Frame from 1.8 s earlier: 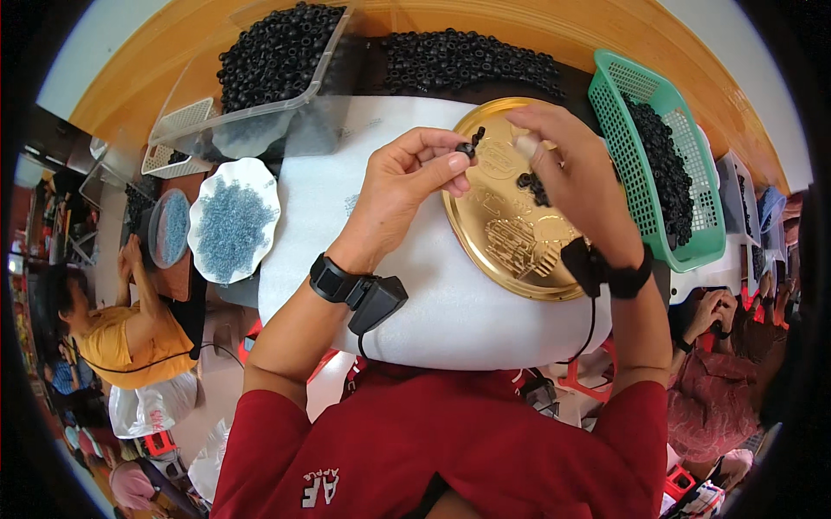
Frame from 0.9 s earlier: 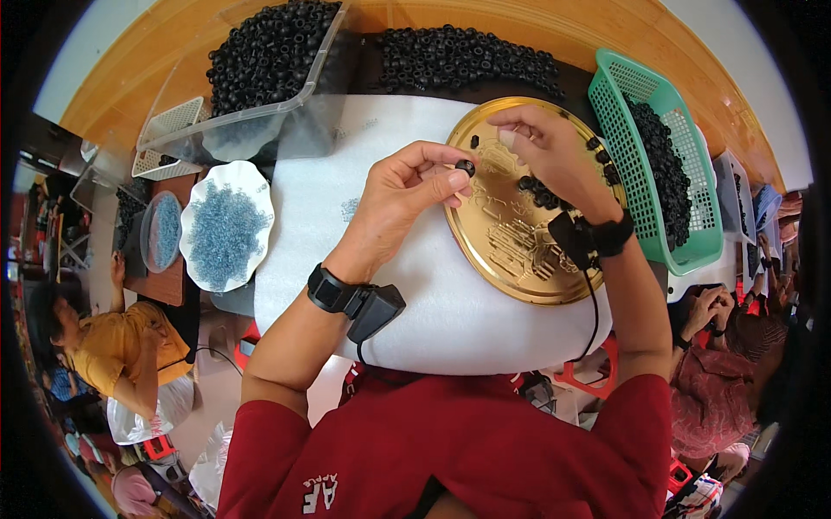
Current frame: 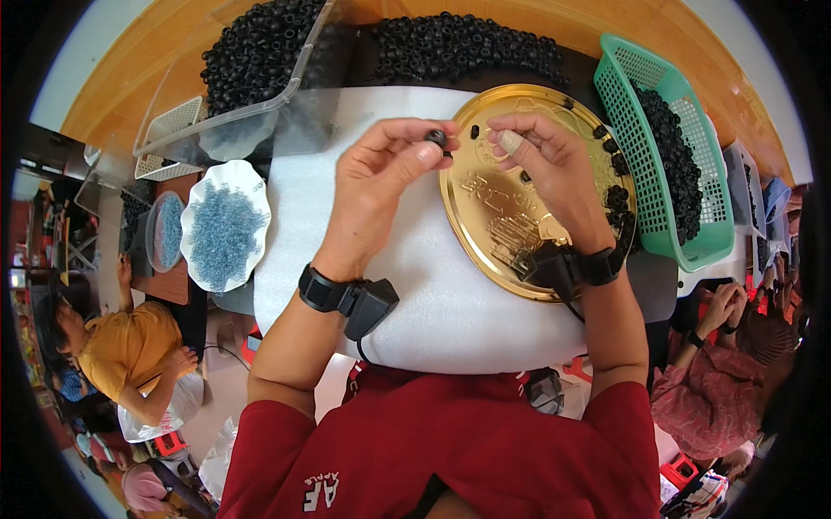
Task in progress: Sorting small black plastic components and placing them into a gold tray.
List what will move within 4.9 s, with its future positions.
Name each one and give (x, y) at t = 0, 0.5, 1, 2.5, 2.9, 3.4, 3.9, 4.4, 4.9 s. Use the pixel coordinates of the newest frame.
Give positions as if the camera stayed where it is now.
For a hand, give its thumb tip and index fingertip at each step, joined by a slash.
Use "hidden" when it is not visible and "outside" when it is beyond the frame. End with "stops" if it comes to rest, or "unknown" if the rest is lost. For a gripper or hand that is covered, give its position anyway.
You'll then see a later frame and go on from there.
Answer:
black plastic ring cap: (436, 138) (428, 132) (453, 155) (473, 173) (475, 172) (473, 168) (474, 169) (483, 182) (485, 184)
small black plastic plug: (467, 147) (449, 153) (484, 136) (491, 171) (485, 169) (483, 167) (487, 169) (496, 185) (496, 186)
left hand: (437, 152)/(445, 132) (427, 145)/(429, 123) (455, 168)/(457, 142) (471, 183)/(475, 164) (471, 183)/(480, 163) (469, 183)/(474, 152) (472, 186)/(475, 158) (479, 202)/(487, 170) (478, 203)/(486, 174)
right hand: (505, 139)/(491, 127) (456, 165)/(456, 152) (493, 151)/(482, 135) (508, 182)/(492, 154) (501, 177)/(486, 161) (496, 177)/(485, 158) (499, 175)/(489, 161) (509, 182)/(499, 179) (503, 194)/(499, 182)

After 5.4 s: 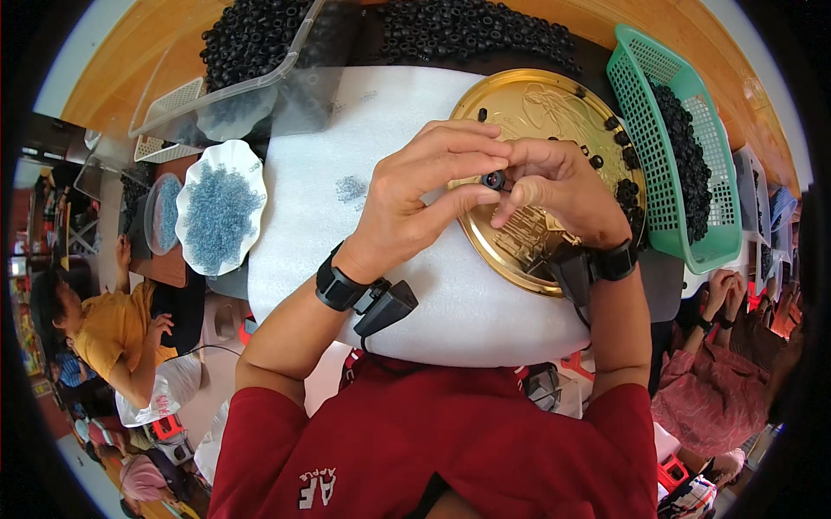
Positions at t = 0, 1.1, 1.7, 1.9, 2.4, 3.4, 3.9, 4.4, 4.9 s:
black plastic ring cap: (493, 180) (557, 108) hidden hidden hidden hidden hidden hidden hidden
black plastic ring cap: hidden hidden hidden (536, 164) (482, 161) (270, 219) (301, 217) (363, 202) (465, 172)
tiny bluish spring: hidden hidden hidden hidden hidden (367, 200) (375, 197) (387, 194) hidden
left hand: (487, 196)/(504, 164) (474, 175)/(479, 118) (460, 148)/(462, 108) (463, 150)/(467, 111) (477, 183)/(492, 145) (267, 228)/(270, 211) (297, 230)/(300, 207) (362, 220)/(366, 191) (465, 191)/(471, 162)
right hand: (510, 193)/(490, 170) (581, 127)/(545, 117) (570, 152)/(563, 141) (542, 173)/(534, 161) (500, 167)/(483, 115) (383, 192)/(377, 189) (382, 212)/(377, 207) (403, 201)/(394, 189) (479, 165)/(476, 163)

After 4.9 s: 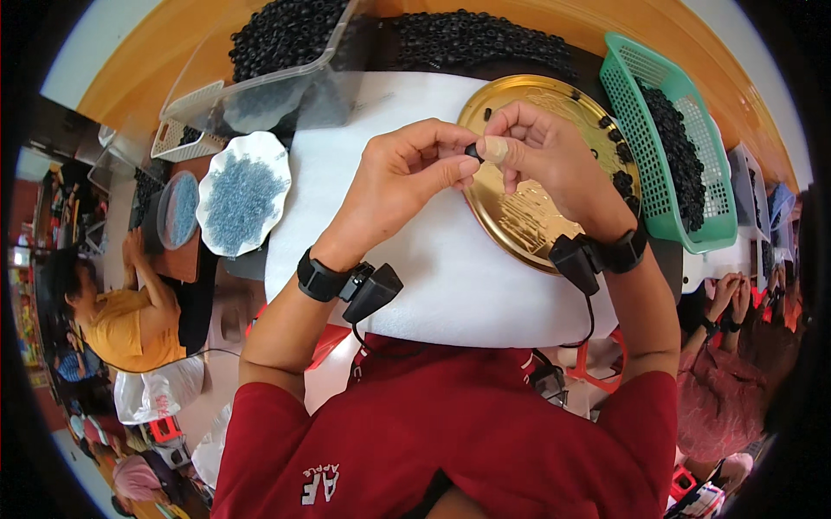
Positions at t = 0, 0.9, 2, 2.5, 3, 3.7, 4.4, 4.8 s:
small black plastic plug: (487, 114) (487, 109) (515, 111) (512, 114) (504, 133) (495, 136) (497, 136) (499, 129)
black plastic ring cap: (474, 152) (508, 191) (490, 139) (495, 146) (489, 142) (486, 140) (488, 140) (487, 133)
left hand: (474, 167)/(479, 145) (503, 201)/(515, 187) (488, 155)/(499, 134) (494, 155)/(503, 137) (488, 150)/(495, 137) (487, 154)/(493, 134) (485, 154)/(488, 130) (483, 145)/(490, 123)
right hand: (486, 144)/(483, 146) (493, 117)/(487, 107) (523, 120)/(511, 102) (523, 122)/(511, 107) (515, 143)/(510, 127) (508, 143)/(500, 129) (508, 142)/(501, 130) (513, 131)/(504, 118)

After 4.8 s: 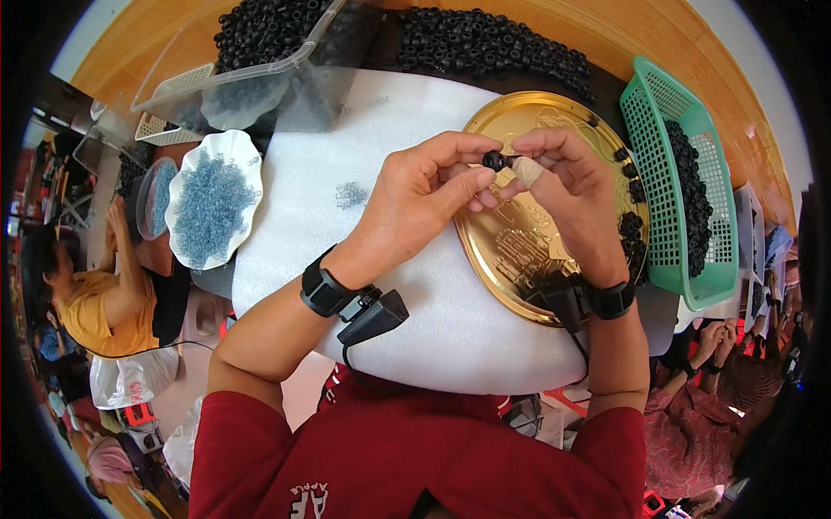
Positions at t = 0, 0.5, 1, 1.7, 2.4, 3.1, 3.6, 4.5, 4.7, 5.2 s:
small black plastic plug: (509, 161) (504, 166) (507, 166) (502, 170) (509, 172) (505, 177) (522, 194) hidden hidden (515, 184)
black plastic ring cap: (493, 161) (492, 163) (493, 164) (492, 169) (492, 168) (493, 176) (508, 193) (505, 189) stops
left hand: (487, 176)/(498, 149) (491, 181)/(496, 153) (490, 181)/(497, 155) (490, 185)/(496, 161) (490, 185)/(494, 160) (488, 190)/(498, 161) (497, 204)/(515, 175) (491, 200)/(512, 175) (494, 199)/(517, 166) (493, 197)/(509, 166)
right hand: (524, 163)/(516, 146) (520, 173)/(507, 155) (524, 172)/(512, 156) (518, 179)/(509, 160) (526, 176)/(515, 159) (520, 188)/(510, 169) (534, 193)/(500, 172) (516, 188)/(493, 185) (524, 187)/(492, 181) (528, 179)/(495, 168)

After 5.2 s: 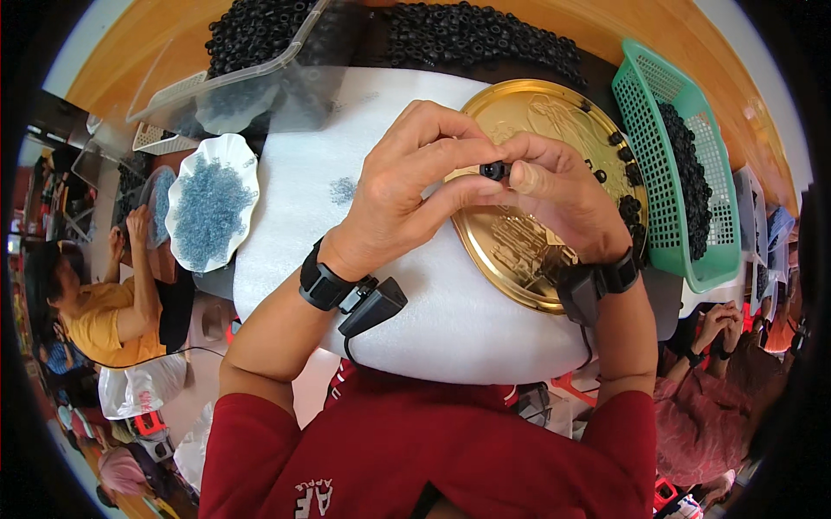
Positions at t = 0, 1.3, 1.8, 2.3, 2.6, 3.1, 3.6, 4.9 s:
small black plastic plug: (506, 170) (517, 202) (510, 198) hidden hidden hidden hidden hidden
black plastic ring cap: (493, 170) (500, 201) (494, 196) (484, 159) (701, 104) hidden hidden hidden
black plastic ring cap: hidden hidden hidden hidden hidden (619, 139) hidden (251, 212)
left hand: (485, 184)/(499, 152) (489, 219)/(512, 186) (498, 210)/(521, 165) (495, 191)/(511, 133) (474, 160)/(480, 94) (475, 164)/(495, 115) (487, 186)/(514, 149) (237, 213)/(254, 199)
right hand: (519, 164)/(486, 156) (523, 201)/(479, 194) (521, 204)/(474, 175) (508, 161)/(472, 155) (721, 123)/(692, 83) (611, 161)/(609, 151) (581, 203)/(577, 157) (374, 184)/(366, 181)

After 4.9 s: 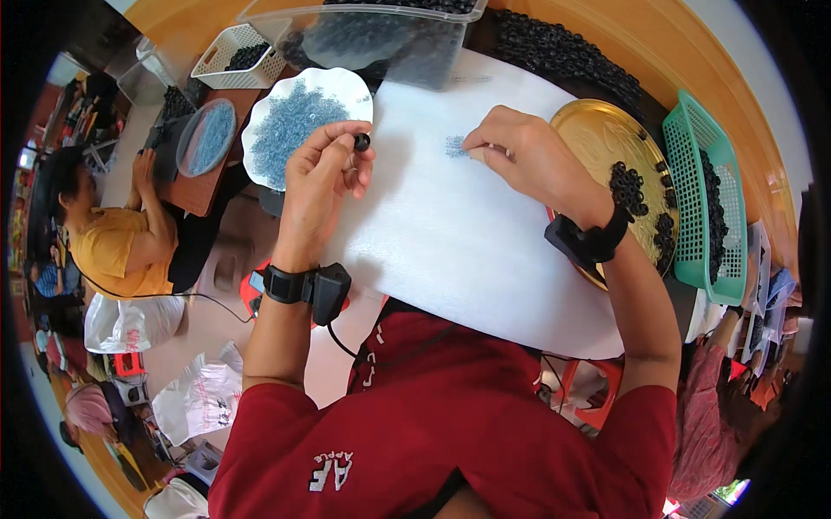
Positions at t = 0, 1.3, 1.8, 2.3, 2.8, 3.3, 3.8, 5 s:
black plastic ring cap: (361, 141) (407, 156) (411, 154) (412, 156) (413, 157) (425, 159) hidden (468, 166)
small clump of bluish springs: (458, 152) (461, 152) (462, 152) (468, 156) (468, 155) (485, 161) stops
left hand: (347, 137)/(367, 130) (396, 157)/(411, 144) (402, 160)/(412, 143) unknown
right hand: (486, 147)/(477, 144) (485, 160)/(484, 156) (480, 152)/(475, 150) (499, 153)/(487, 154) (494, 148)/(485, 146) (506, 159)/(501, 151) (526, 151)/(516, 138) (515, 161)/(507, 151)

